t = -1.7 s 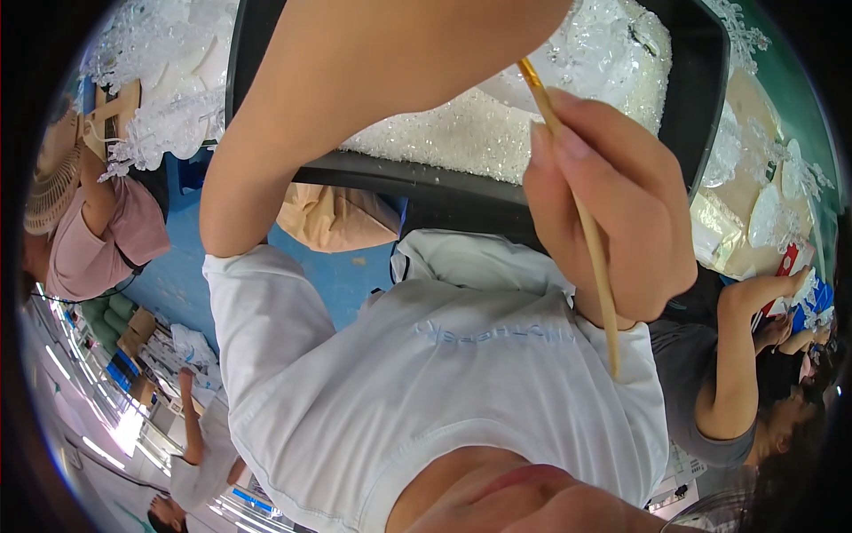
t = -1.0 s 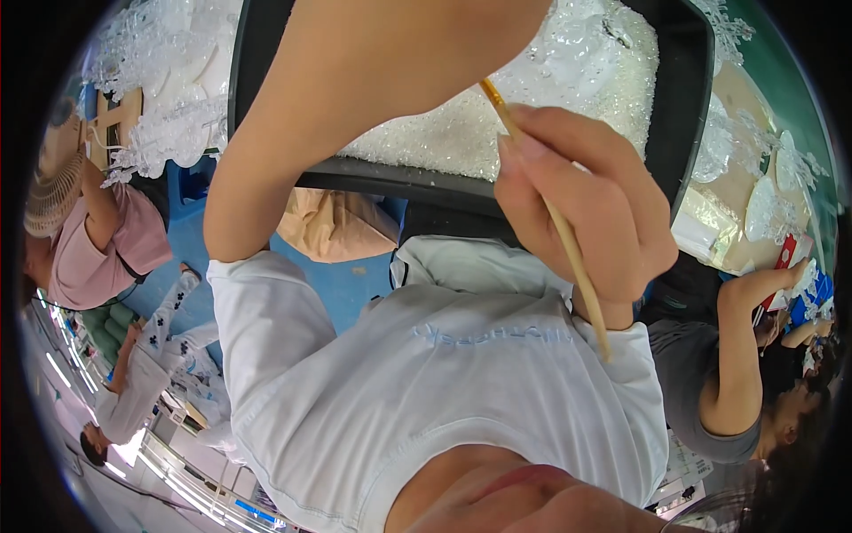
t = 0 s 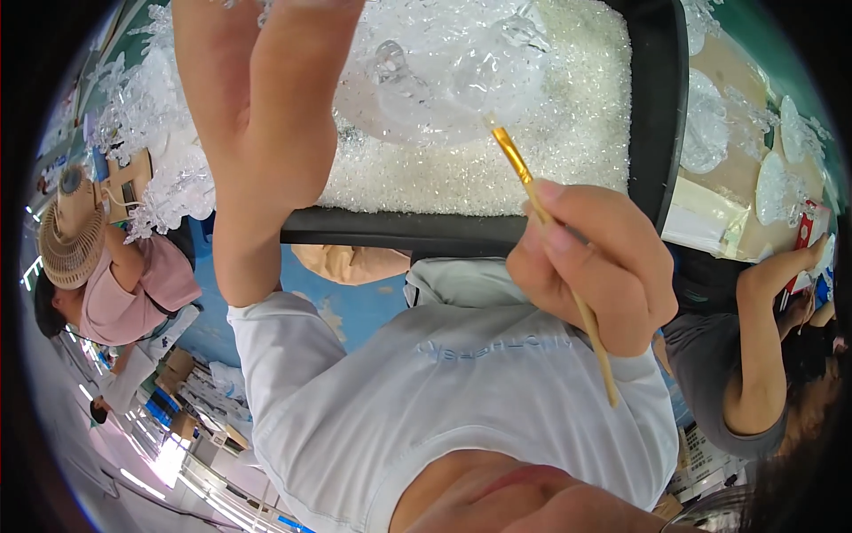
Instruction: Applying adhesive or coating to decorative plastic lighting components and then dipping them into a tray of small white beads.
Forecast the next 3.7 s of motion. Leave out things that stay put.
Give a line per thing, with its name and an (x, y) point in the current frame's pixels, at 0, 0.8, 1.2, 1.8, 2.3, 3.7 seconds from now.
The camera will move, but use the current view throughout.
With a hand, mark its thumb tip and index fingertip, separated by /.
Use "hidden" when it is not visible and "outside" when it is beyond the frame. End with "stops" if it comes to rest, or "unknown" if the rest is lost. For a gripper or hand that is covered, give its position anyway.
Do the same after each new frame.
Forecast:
thin wooden brush with gold ferrule: (564, 260) (585, 254) (592, 254) (612, 252) (608, 236) (580, 245)
clear plastic ornament with round base: (426, 67) (421, 62) (430, 50) (408, 81) (365, 150) (413, 138)
left hand: outside (241, 8)/outside (270, 135)/(188, 16) (255, 263)/(185, 120) (423, 106)/(383, 48) (444, 118)/(448, 38)
right hand: (522, 215)/(555, 222) (537, 204)/(581, 214) (542, 220)/(590, 232) (570, 227)/(599, 229) (561, 226)/(597, 214) (526, 209)/(527, 207)

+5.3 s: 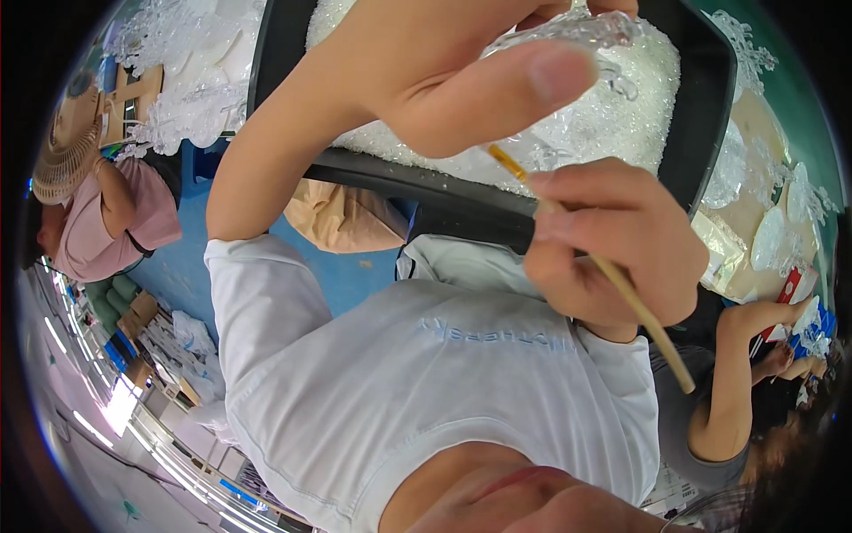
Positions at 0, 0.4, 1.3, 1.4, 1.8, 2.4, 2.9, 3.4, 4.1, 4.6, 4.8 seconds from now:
thin wooden brush with gold ferrule: (596, 257) (576, 266) (613, 212) (624, 217) (635, 224) (638, 237) (649, 248) (656, 253) (648, 257) (664, 270) (668, 270)
clear plastic ornament with round base: (572, 107) (567, 94) (537, 100) (538, 99) (546, 96) (522, 93) (589, 86) (570, 91) (565, 85) (538, 69) (510, 68)
left hand: (645, 32)/outside (630, 63)/outside (625, 44)/(522, 15) (646, 48)/(520, 16) (619, 95)/(550, 16) (451, 68)/(493, 19) (828, 203)/outside (773, 151)/outside (765, 127)/outside outside (158, 126)/outside
right hand: (557, 199)/(568, 197) (532, 217)/(547, 210) (576, 147)/(587, 144) (581, 148)/(593, 146) (597, 153)/(611, 148) (601, 176)/(622, 178) (596, 182)/(616, 180) (611, 189)/(630, 191) (619, 191)/(638, 199) (612, 207)/(640, 204) (620, 207)/(650, 204)

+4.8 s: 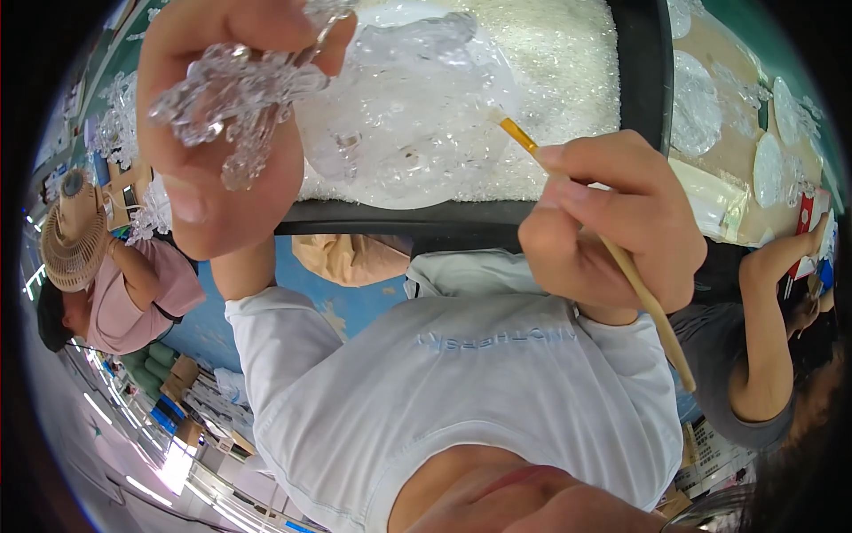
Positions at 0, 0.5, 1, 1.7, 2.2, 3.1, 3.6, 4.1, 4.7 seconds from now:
thin wooden brush with gold ferrule: (611, 243) (609, 243) (623, 238) (615, 241) (606, 227) (670, 9) hidden hidden hidden
clear plastic ornament with round base: (386, 104) (378, 109) (361, 145) (386, 181) (392, 193) (123, 158) hidden hidden hidden
left hand: (147, 241)/(213, 36) (171, 291)/(210, 70) (187, 291)/(175, 155) (251, 368)/(275, 249) (264, 379)/(302, 262) (231, 64)/(284, 5) unknown
right hand: (540, 192)/(571, 179) (554, 178)/(574, 179) (574, 208)/(614, 214) (561, 215)/(605, 222) (551, 214)/(587, 215) (600, 22)/(572, 2) unknown

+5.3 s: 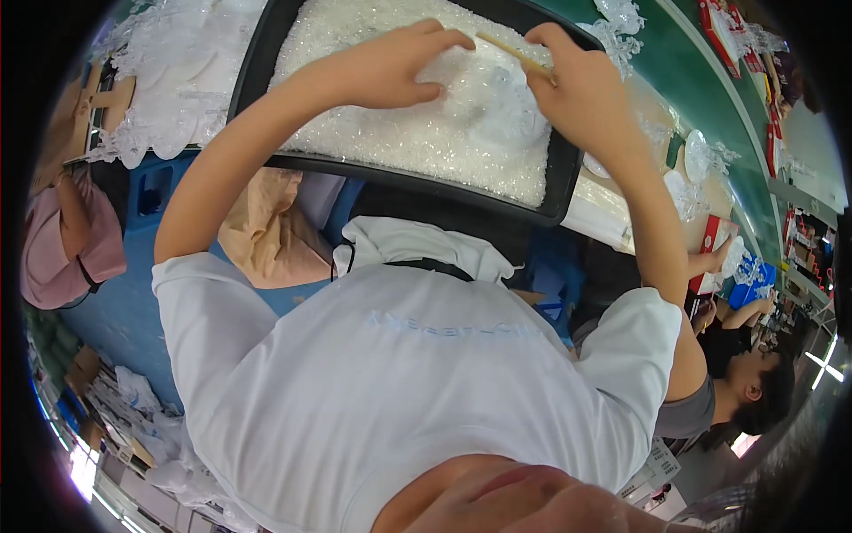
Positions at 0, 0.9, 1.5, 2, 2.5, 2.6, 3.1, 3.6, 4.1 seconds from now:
thin wooden brush with gold ferrule: (522, 59) (467, 101) (511, 128) (546, 151) (549, 147) (550, 148) (554, 152) (587, 138) hidden
clear plastic ornament with round base: (513, 107) (459, 74) (515, 91) (475, 78) (457, 72) (457, 73) (446, 71) (474, 72) (502, 98)
left hand: (428, 96)/(465, 50) (427, 143)/(438, 90) (380, 42)/(398, 23) outside (416, 20)/(474, 10) (405, 4)/outside outside (448, 27)/(489, 6) (519, 58)/outside
right hand: (536, 68)/(533, 43) (479, 107)/(472, 67) (559, 102)/(560, 71) (531, 113)/(529, 89) (527, 107)/(527, 94) (528, 107)/(526, 95) (536, 114)/(536, 104) (554, 106)/(548, 85) (620, 76)/(615, 41)

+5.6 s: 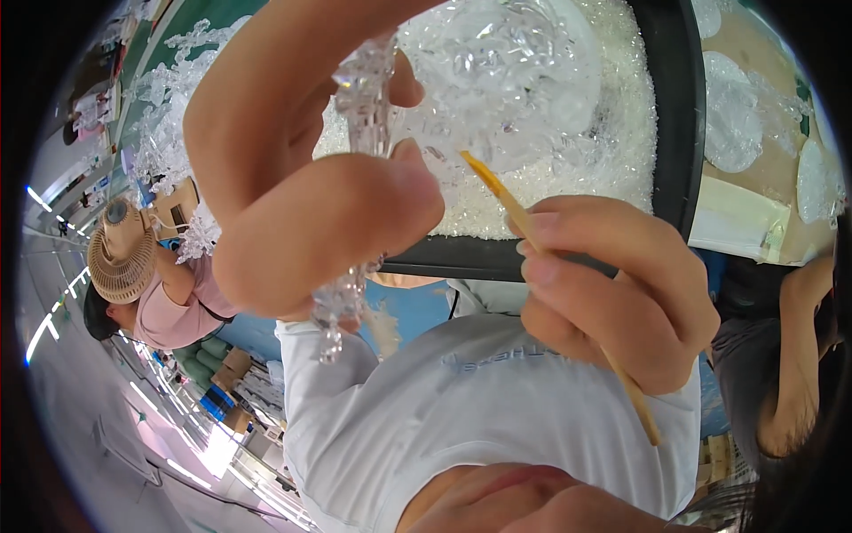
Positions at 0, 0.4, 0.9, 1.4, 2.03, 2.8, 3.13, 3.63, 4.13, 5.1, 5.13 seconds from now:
thin wooden brush with gold ferrule: (575, 293) (571, 297) (577, 290) (616, 257) (640, 268) (641, 279) (632, 281) (646, 288) (647, 270) (618, 280) (616, 278)
clear plastic ornament with round base: (473, 87) (470, 102) (479, 112) (464, 127) (466, 136) (463, 127) (454, 128) (447, 127) (443, 124) (462, 138) (458, 141)
left hand: (468, 144)/(504, 134) (424, 151)/(491, 169) (448, 167)/(418, 159) (412, 206)/(386, 209) (408, 156)/(410, 140) (402, 141)/(399, 124) (385, 138)/(406, 122) (394, 166)/(376, 134) (381, 129)/(379, 125) (377, 214)/(415, 152) (378, 213)/(423, 150)
right hand: (535, 261)/(564, 258) (525, 250)/(556, 251) (537, 256)/(568, 262) (573, 207)/(593, 206) (587, 200)/(616, 201) (589, 216)/(630, 221) (590, 241)/(638, 238) (602, 246)/(651, 245) (603, 227)/(651, 224) (583, 242)/(619, 238) (578, 248)/(610, 244)

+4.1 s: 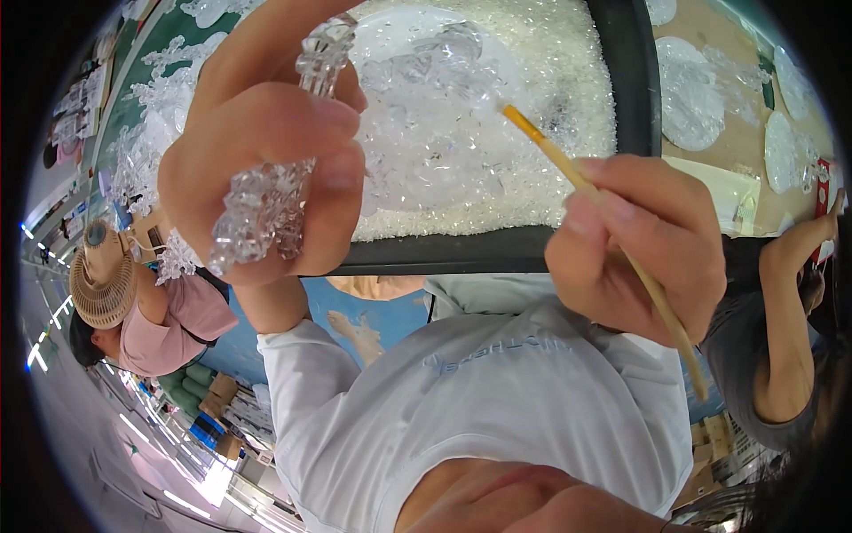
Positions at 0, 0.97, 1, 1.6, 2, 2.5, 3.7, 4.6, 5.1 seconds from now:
thin wooden brush with gold ferrule: (620, 240) (591, 252) (589, 251) (588, 255) (592, 253) (587, 236) (668, 255) (670, 270) (788, 378)
clear plastic ornament with round base: (406, 113) (424, 122) (420, 125) (439, 123) (433, 130) (414, 139) (388, 121) (376, 115) (457, 301)
left hand: (348, 124)/(344, 115) (346, 205)/(379, 136) (347, 203)/(386, 132) (400, 175)/(363, 127) (358, 229)/(359, 135) (452, 168)/(411, 120) (253, 156)/(235, 110) (282, 160)/(229, 108) (356, 445)/outside
right hand: (572, 204)/(618, 190) (553, 221)/(587, 208) (548, 226)/(579, 215) (543, 226)/(578, 212) (548, 235)/(583, 223) (542, 213)/(568, 195) (623, 226)/(688, 213) (625, 250)/(678, 250) (793, 418)/(814, 407)

